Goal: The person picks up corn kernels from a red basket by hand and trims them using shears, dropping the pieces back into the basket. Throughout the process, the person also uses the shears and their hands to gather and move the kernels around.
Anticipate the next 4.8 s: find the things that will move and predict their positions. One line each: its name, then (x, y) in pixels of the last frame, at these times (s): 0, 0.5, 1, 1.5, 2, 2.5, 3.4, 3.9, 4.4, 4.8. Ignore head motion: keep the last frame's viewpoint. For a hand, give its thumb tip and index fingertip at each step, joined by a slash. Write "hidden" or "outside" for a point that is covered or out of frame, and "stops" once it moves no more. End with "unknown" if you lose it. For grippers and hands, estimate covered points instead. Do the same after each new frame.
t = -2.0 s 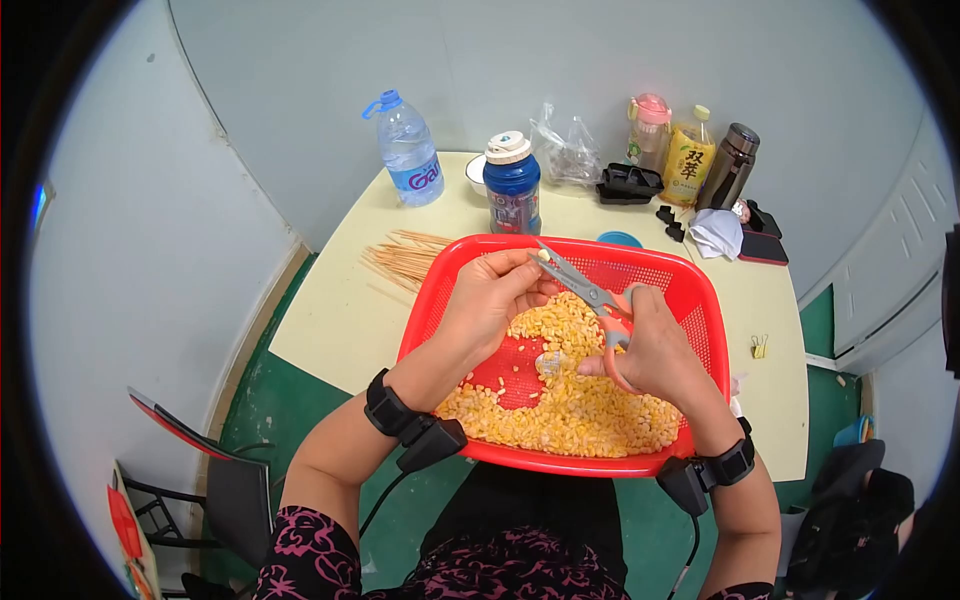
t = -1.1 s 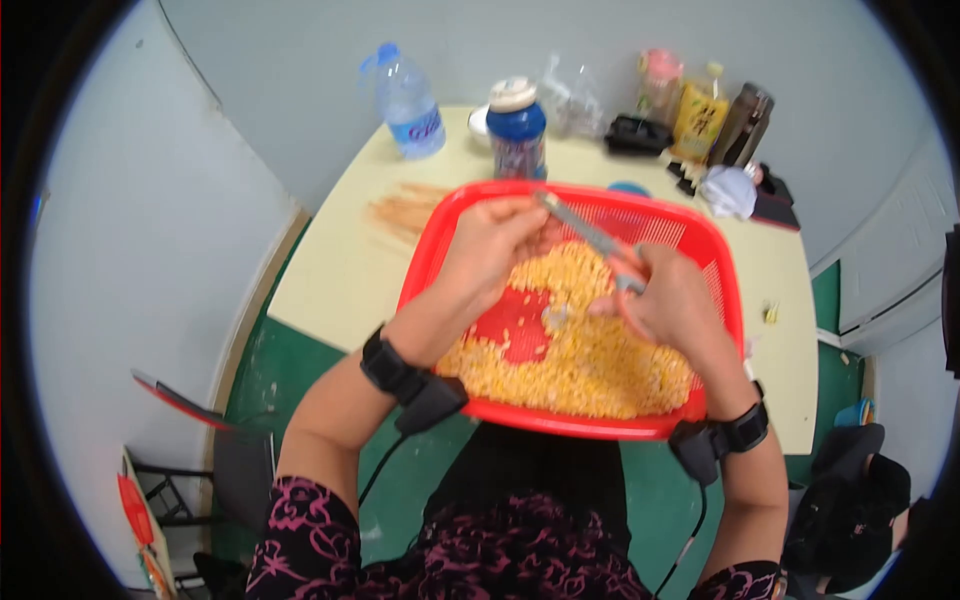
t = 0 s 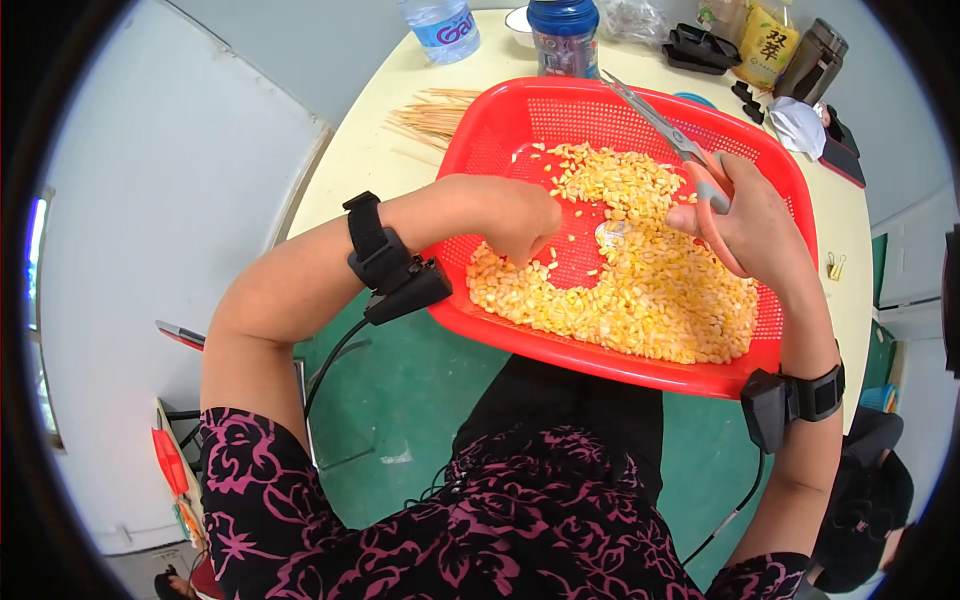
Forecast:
shears with orange and grey handles: (689, 150) (683, 153) (684, 155) (686, 156) (698, 143) (691, 138) (687, 137) (689, 147) (698, 198) (688, 194)
yellow corn kernel: hidden hidden hidden hidden (606, 72) (617, 66) (613, 69) (621, 89) hidden hidden
left hand: (512, 261)/(520, 256) (533, 263)/(535, 259) (517, 259)/(521, 259) (528, 255)/(533, 252) (597, 70)/(583, 52) (619, 77)/(595, 46) (615, 78)/(585, 49) (606, 90)/(579, 66) (585, 87)/(582, 75) (628, 154)/(617, 118)
right hand: (663, 215)/(717, 192) (661, 215)/(716, 196) (664, 218)/(714, 198) (666, 217)/(713, 199) (666, 220)/(713, 186) (666, 228)/(724, 170) (669, 216)/(727, 171) (686, 209)/(729, 197) (691, 264)/(740, 216) (690, 257)/(731, 196)

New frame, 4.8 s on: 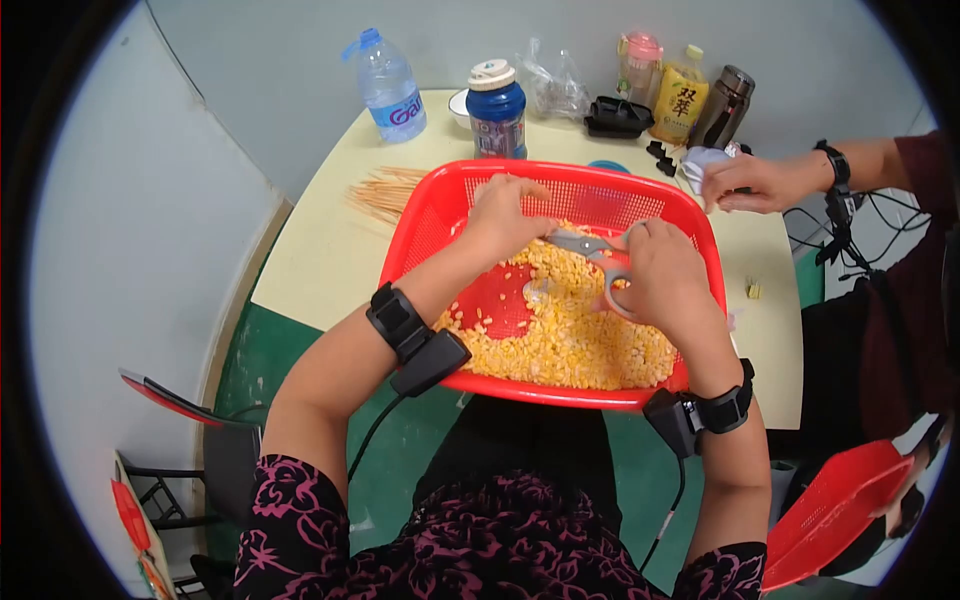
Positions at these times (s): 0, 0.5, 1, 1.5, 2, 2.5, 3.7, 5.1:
shears with orange and grey handles: (594, 247) (656, 279) (685, 311) (675, 315) (671, 315) (675, 309) (667, 300) (666, 302)
left hand: (545, 221)/(536, 192) (523, 169)/(519, 184) (525, 168)/(520, 170) (529, 174)/(523, 176) (534, 181)/(529, 184) (535, 188)/(533, 189) (557, 242)/(545, 236) (485, 304)/(485, 297)
right hand: (600, 298)/(631, 243) (639, 331)/(676, 299) (642, 365)/(689, 324) (635, 369)/(684, 328) (634, 371)/(685, 331) (636, 368)/(686, 330) (643, 351)/(684, 321) (642, 350)/(683, 319)

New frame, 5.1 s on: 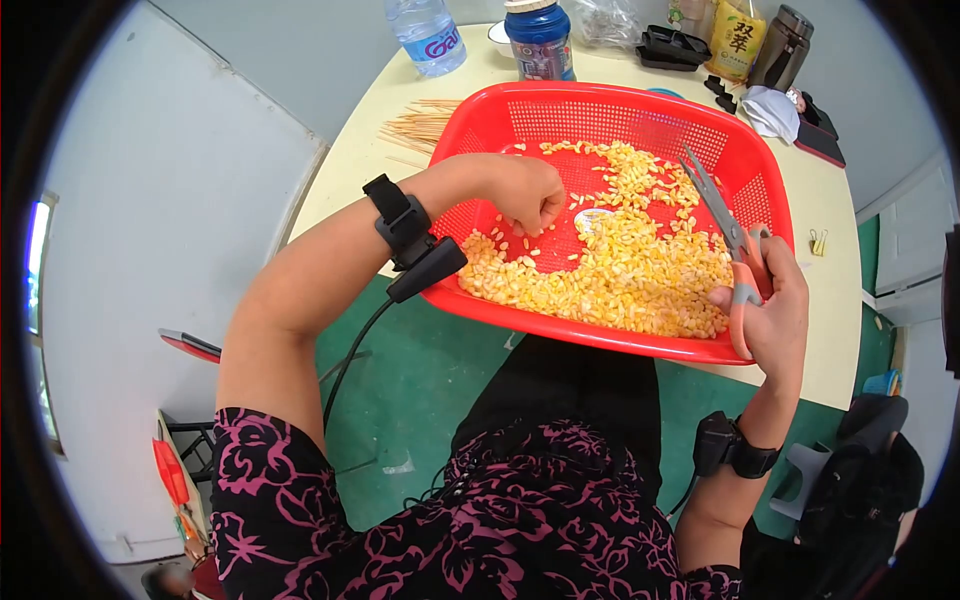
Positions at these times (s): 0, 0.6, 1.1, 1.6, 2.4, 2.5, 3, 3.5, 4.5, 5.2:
shears with orange and grey handles: (735, 240) (733, 238) (729, 235) (728, 237) (738, 221) (715, 214) (695, 211) (698, 215) (723, 198) (710, 205)
left hand: (531, 234)/(532, 227) (517, 259)/(518, 256) (542, 227)/(541, 221) (549, 237)/(566, 228) (629, 146)/(627, 134) (630, 134)/(630, 121) (620, 147)/(626, 134) (622, 149)/(624, 142) (594, 218)/(595, 210) (567, 252)/(563, 245)
right hand: (707, 294)/(753, 262) (707, 292)/(753, 263) (709, 290)/(752, 261) (708, 288)/(748, 260) (698, 291)/(749, 239) (682, 290)/(736, 235) (671, 276)/(728, 232) (678, 263)/(730, 245) (690, 252)/(746, 253) (688, 256)/(737, 250)

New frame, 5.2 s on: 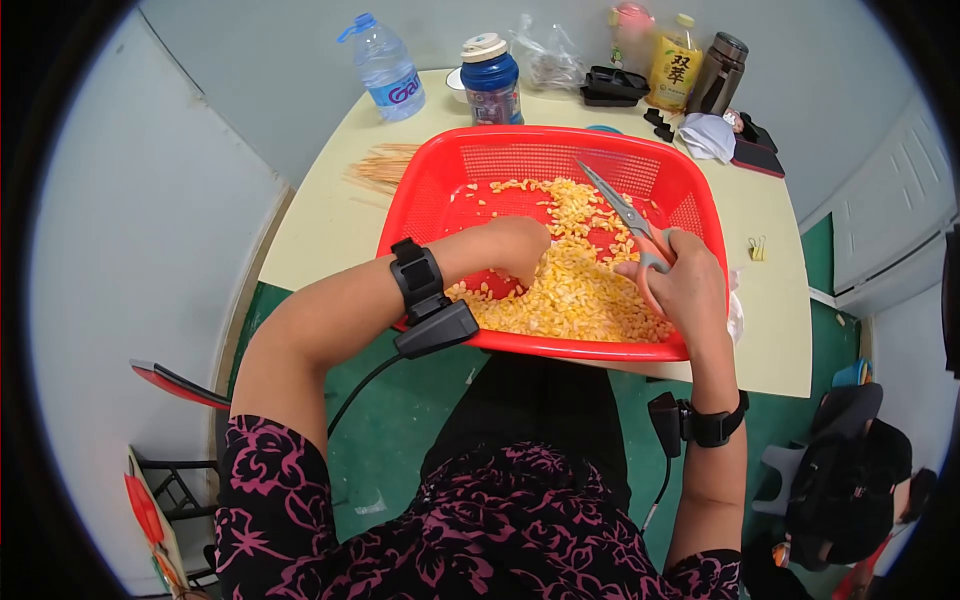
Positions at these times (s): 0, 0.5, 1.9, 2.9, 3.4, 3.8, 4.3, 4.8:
shears with orange and grey handles: (638, 223) (631, 229) (628, 236) (634, 228) (629, 227) (630, 227) (631, 227) (662, 209)
left hand: (516, 279)/(513, 273) (528, 248)/(525, 244) (476, 282)/(479, 276) (564, 155)/(569, 154) (563, 169)/(573, 162) (570, 175)/(577, 168) (561, 174)/(568, 170) (527, 179)/(532, 176)
right hand: (621, 269)/(666, 260) (624, 269)/(665, 268) (632, 272)/(661, 269) (606, 293)/(659, 249) (605, 286)/(658, 253) (606, 283)/(656, 254) (609, 280)/(660, 264) (633, 259)/(673, 233)

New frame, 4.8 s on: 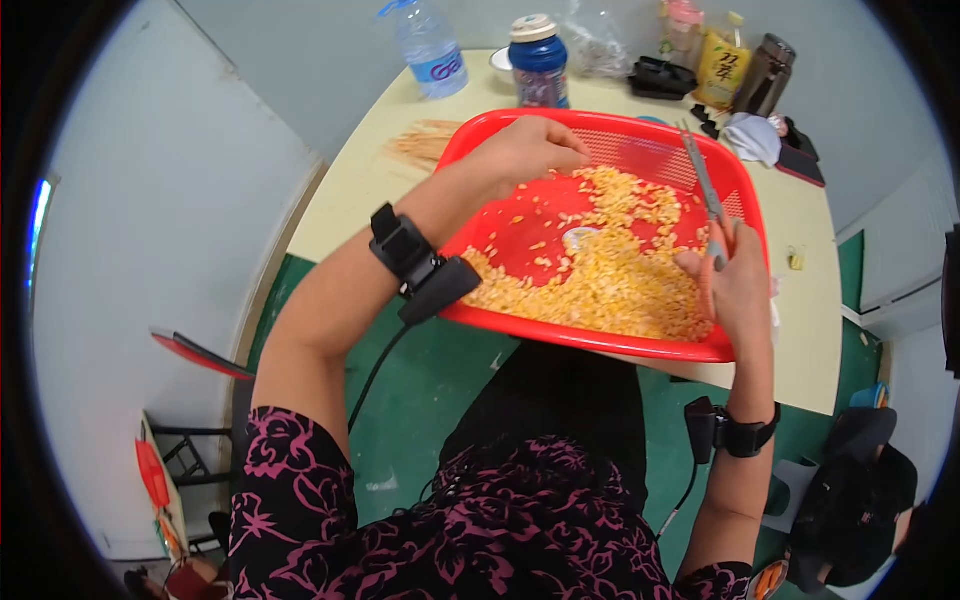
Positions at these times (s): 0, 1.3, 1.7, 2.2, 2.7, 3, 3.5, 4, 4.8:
shears with orange and grey handles: (714, 207) (686, 215) (684, 220) (690, 211) (688, 212) (690, 213) (689, 213) (709, 208) (694, 210)
left hand: (578, 163)/(583, 161) (497, 264)/(502, 267) (522, 252)/(533, 253) (627, 131)/(631, 122) (638, 149)/(644, 140) (636, 150)/(642, 141) (632, 151)/(635, 144) (587, 152)/(590, 146) (531, 264)/(533, 257)
right hand: (682, 256)/(723, 232) (667, 265)/(712, 252) (668, 267)/(708, 246) (665, 267)/(713, 241) (665, 265)/(711, 246) (671, 266)/(714, 253) (674, 261)/(716, 261) (673, 261)/(725, 240) (666, 266)/(716, 247)

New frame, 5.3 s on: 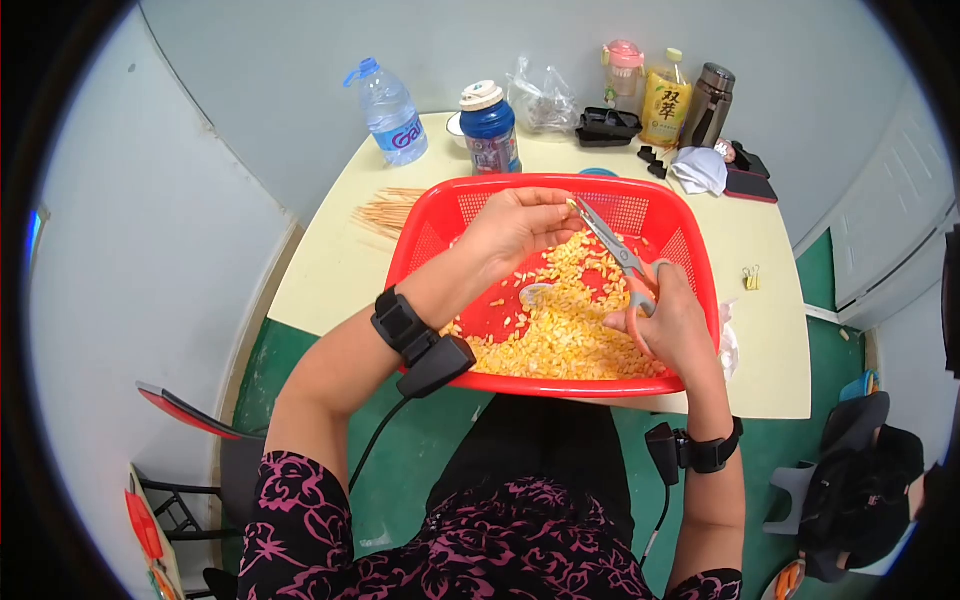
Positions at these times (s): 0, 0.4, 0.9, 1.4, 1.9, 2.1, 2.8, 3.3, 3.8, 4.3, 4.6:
shears with orange and grey handles: (629, 261) (623, 259) (626, 263) (642, 253) (630, 262) (631, 263) (627, 262) (619, 267) (612, 274) stops
left hand: (564, 205)/(570, 198) (567, 212)/(575, 207) (567, 215)/(571, 209) (541, 207)/(542, 199) (516, 296)/(514, 295) (501, 319)/(495, 316) (520, 269)/(524, 262) (512, 327)/(510, 321) (492, 297)/(497, 292) (450, 321)/(449, 313) (464, 313)/(466, 310)
right hand: (605, 319)/(653, 286) (606, 317)/(654, 285) (612, 314)/(654, 301) (614, 310)/(666, 280) (609, 314)/(659, 303) (610, 313)/(659, 302) (615, 309)/(659, 300) (619, 312)/(654, 303) (611, 320)/(650, 301) stops

